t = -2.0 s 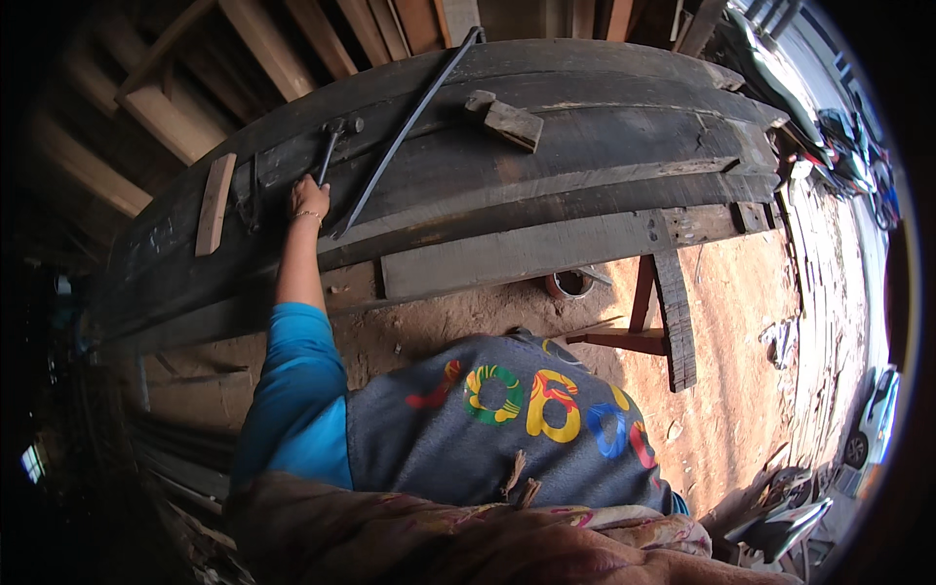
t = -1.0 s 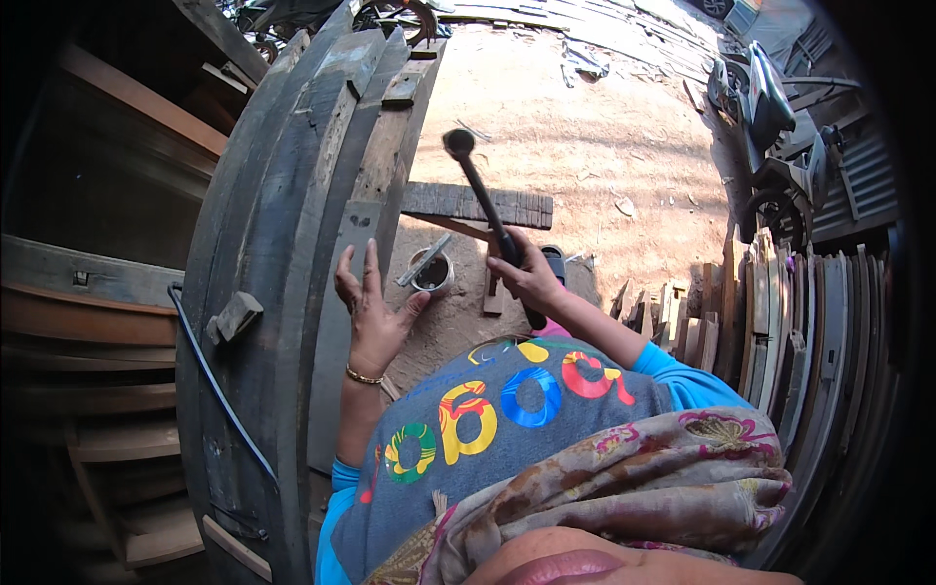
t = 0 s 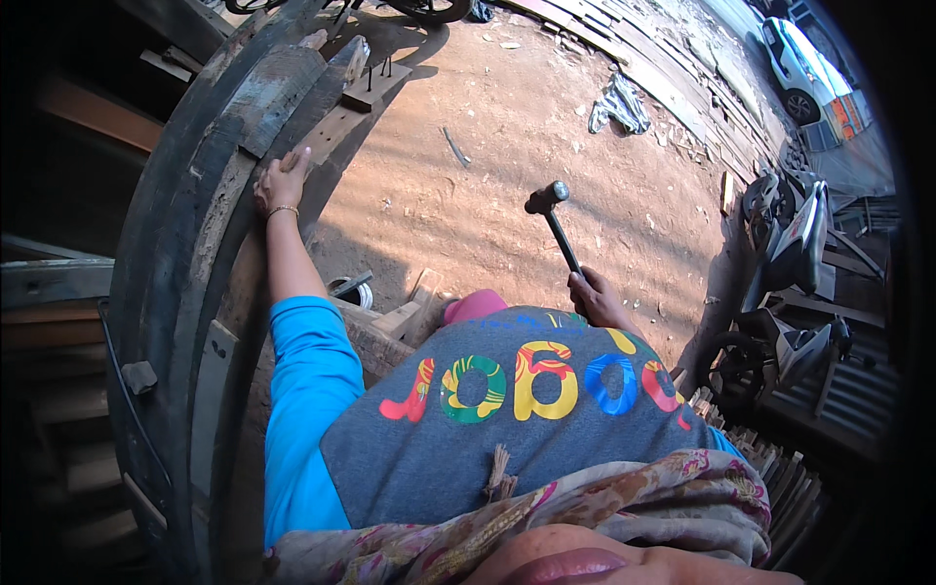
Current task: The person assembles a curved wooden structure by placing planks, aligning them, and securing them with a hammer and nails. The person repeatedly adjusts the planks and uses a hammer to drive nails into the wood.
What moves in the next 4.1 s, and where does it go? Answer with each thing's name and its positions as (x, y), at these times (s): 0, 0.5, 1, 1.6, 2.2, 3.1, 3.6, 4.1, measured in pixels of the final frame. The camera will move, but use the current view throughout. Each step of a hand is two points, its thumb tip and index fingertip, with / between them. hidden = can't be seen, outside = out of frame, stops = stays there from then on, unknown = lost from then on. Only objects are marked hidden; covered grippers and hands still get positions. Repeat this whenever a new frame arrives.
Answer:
black ball-peen hammer: (565, 246) (533, 152) (475, 80) (403, 39) (402, 41) (435, 2) outside outside
left hand: (306, 153)/(278, 163) (304, 160)/(277, 174) (303, 167)/(283, 182) (283, 178)/(266, 198) stops
right hand: (571, 273)/(569, 286) (545, 178)/(550, 184) (501, 99)/(498, 102) (444, 52)/(416, 37) (442, 58)/(411, 35) (454, 37)/(437, 6) (460, 4)/outside (470, 16)/outside

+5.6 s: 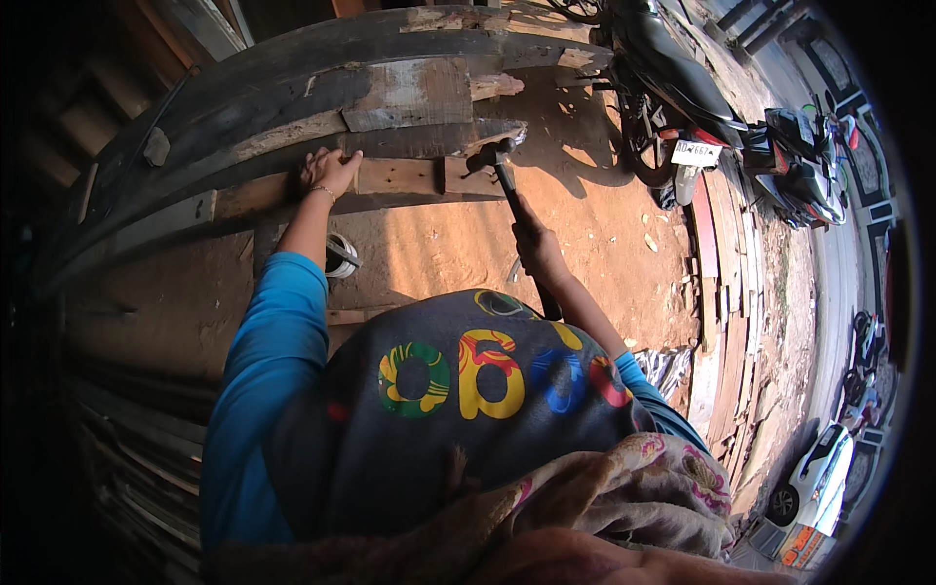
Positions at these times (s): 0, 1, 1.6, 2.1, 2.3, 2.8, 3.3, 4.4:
black ball-peen hammer: (515, 202) (511, 216) (532, 177) (550, 155) (628, 193) (506, 224) (536, 202) (557, 206)
right hand: (518, 232)/(520, 194) (518, 239)/(522, 205) (534, 209)/(541, 174) (549, 183)/(557, 148) (561, 201)/(587, 167) (509, 246)/(513, 228) (543, 223)/(551, 185) (549, 214)/(554, 176)

